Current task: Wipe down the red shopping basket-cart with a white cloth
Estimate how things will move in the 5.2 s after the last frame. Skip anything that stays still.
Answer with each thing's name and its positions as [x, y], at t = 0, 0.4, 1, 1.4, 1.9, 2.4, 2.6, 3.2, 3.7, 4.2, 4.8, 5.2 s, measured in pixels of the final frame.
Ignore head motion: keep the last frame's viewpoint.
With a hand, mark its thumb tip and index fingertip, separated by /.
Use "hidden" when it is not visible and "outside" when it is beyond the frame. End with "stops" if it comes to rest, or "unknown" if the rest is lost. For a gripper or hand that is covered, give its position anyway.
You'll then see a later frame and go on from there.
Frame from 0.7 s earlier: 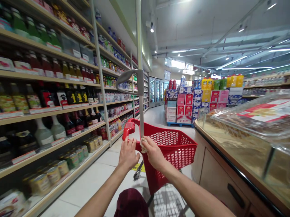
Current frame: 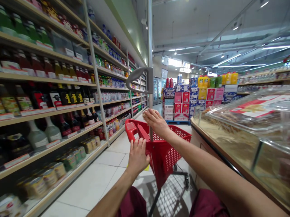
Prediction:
red shopping basket-cart: [161, 151] [161, 149] [163, 144] [165, 144] [164, 145] [164, 145] [160, 144] [158, 149] [157, 149] [160, 147] [171, 149] [175, 149]
white cloth: [149, 117] [156, 140] [162, 160] [167, 155] [168, 164] [174, 138] [167, 143] [164, 138] [166, 136] [165, 134] [173, 138] [160, 136]
left hand: [148, 154]/[147, 140] [151, 156]/[150, 142] [157, 157]/[158, 143] [161, 160]/[163, 145] [151, 147]/[149, 137] [167, 149]/[165, 138] [167, 149]/[167, 137] [155, 147]/[156, 133] [159, 149]/[159, 135] [165, 140]/[165, 128] [173, 139]/[172, 134] [163, 137]/[161, 133]
right hand: [150, 127]/[142, 121] [159, 150]/[154, 142] [163, 164]/[160, 156] [168, 162]/[165, 152] [170, 163]/[165, 153] [177, 143]/[169, 136] [175, 146]/[165, 137] [169, 140]/[164, 138] [170, 138]/[165, 134] [167, 128]/[165, 123] [185, 138]/[185, 129] [189, 140]/[189, 129]

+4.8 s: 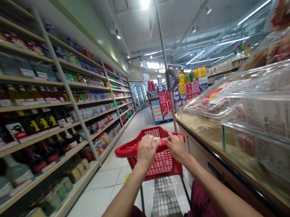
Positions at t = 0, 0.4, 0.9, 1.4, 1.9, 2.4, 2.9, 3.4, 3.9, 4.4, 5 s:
white cloth: [156, 141] [143, 143] [124, 147] [133, 147] [156, 142] [163, 142] [160, 142] [145, 142] [156, 142] [155, 138] [160, 139]
left hand: [155, 142]/[154, 138] [146, 143]/[144, 139] [131, 147]/[130, 143] [133, 147]/[132, 143] [152, 145]/[151, 140] [160, 144]/[159, 138] [159, 144]/[158, 138] [149, 146]/[148, 140] [157, 146]/[156, 137] [148, 153]/[143, 141] [146, 153]/[142, 142]
right hand: [165, 139]/[165, 130] [169, 140]/[168, 129] [169, 141]/[167, 132] [171, 141]/[169, 132] [172, 142]/[169, 133] [172, 142]/[169, 133] [173, 142]/[170, 132] [173, 142]/[170, 133] [171, 142]/[168, 132] [160, 142]/[156, 140] [166, 142]/[161, 140]

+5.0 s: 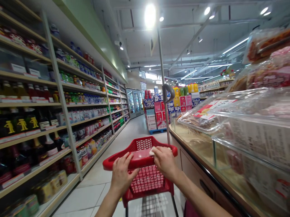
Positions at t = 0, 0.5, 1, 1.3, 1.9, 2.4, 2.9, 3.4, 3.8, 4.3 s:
white cloth: [153, 151] [152, 151] [167, 151] [151, 151] [165, 146] [155, 149] [150, 151] [147, 152] [145, 152] [148, 150]
right hand: [159, 155]/[154, 152] [157, 156]/[152, 151] [164, 151]/[160, 146] [157, 153]/[153, 148] [165, 150]/[161, 146] [159, 152]/[155, 147] [155, 156]/[150, 150] [152, 156]/[148, 149] stops

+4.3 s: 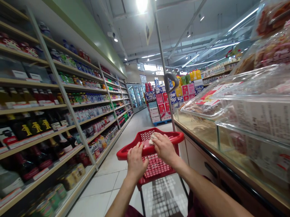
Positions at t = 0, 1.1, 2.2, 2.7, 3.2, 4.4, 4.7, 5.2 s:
white cloth: [153, 139] [155, 149] [151, 142] [161, 143] [157, 142] [154, 143] [133, 147] [153, 144]
left hand: [145, 157]/[144, 144] [146, 148]/[149, 140] [149, 144]/[152, 141] [155, 145]/[158, 141] [153, 145]/[156, 141] [148, 145]/[151, 142] [134, 146]/[136, 147] [152, 147]/[154, 145]
right hand: [156, 143]/[152, 139] [158, 137]/[157, 130] [160, 146]/[160, 133] [162, 145]/[162, 131] [163, 146]/[163, 132] [163, 145]/[162, 133] [162, 146]/[160, 135] [162, 137]/[159, 134]

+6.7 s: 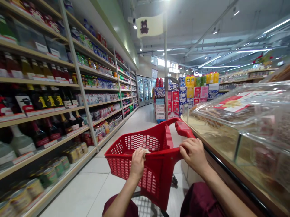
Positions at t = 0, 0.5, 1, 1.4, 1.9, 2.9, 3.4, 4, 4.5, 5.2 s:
red shopping basket-cart: [145, 158] [145, 156] [144, 157] [144, 156] [144, 156] [147, 159] [145, 156] [148, 157] stops
white cloth: [145, 153] [148, 153] [157, 152] [151, 154] [150, 155] [167, 152] [168, 144] [168, 146] [168, 143] [194, 131]
left hand: [145, 155]/[149, 151] [144, 159]/[148, 153] [153, 155]/[157, 148] [152, 154]/[155, 148] [150, 155]/[154, 149] [160, 150]/[163, 143] [145, 164]/[145, 153] [151, 163]/[150, 152] [157, 164]/[155, 153] [155, 166]/[154, 153]
right hand: [181, 147]/[180, 149] [185, 143]/[183, 146] [184, 142]/[182, 146] [185, 141]/[182, 144] [186, 140]/[183, 143] [168, 154]/[165, 145] [167, 148]/[165, 142] [173, 149]/[167, 144] [170, 148]/[167, 145] [191, 138]/[186, 133]

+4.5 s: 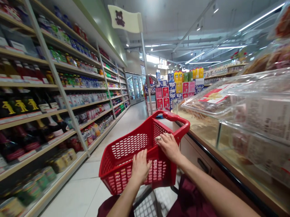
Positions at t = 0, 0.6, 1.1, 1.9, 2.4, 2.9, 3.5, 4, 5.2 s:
white cloth: [159, 139] [182, 125] [173, 131] [158, 151] [165, 138] [174, 133] [169, 135] [166, 140] [171, 155]
left hand: [149, 160]/[147, 150] [148, 163]/[145, 150] [148, 163]/[145, 151] [161, 153]/[164, 151] [141, 167]/[142, 151] [140, 168]/[142, 152] [140, 167]/[142, 151] stops
right hand: [161, 144]/[157, 141] [179, 132]/[174, 127] [177, 136]/[170, 131] [157, 159]/[156, 144] [171, 139]/[163, 135] [177, 133]/[171, 129] [173, 136]/[167, 132] [173, 140]/[165, 135] [176, 157]/[170, 149]

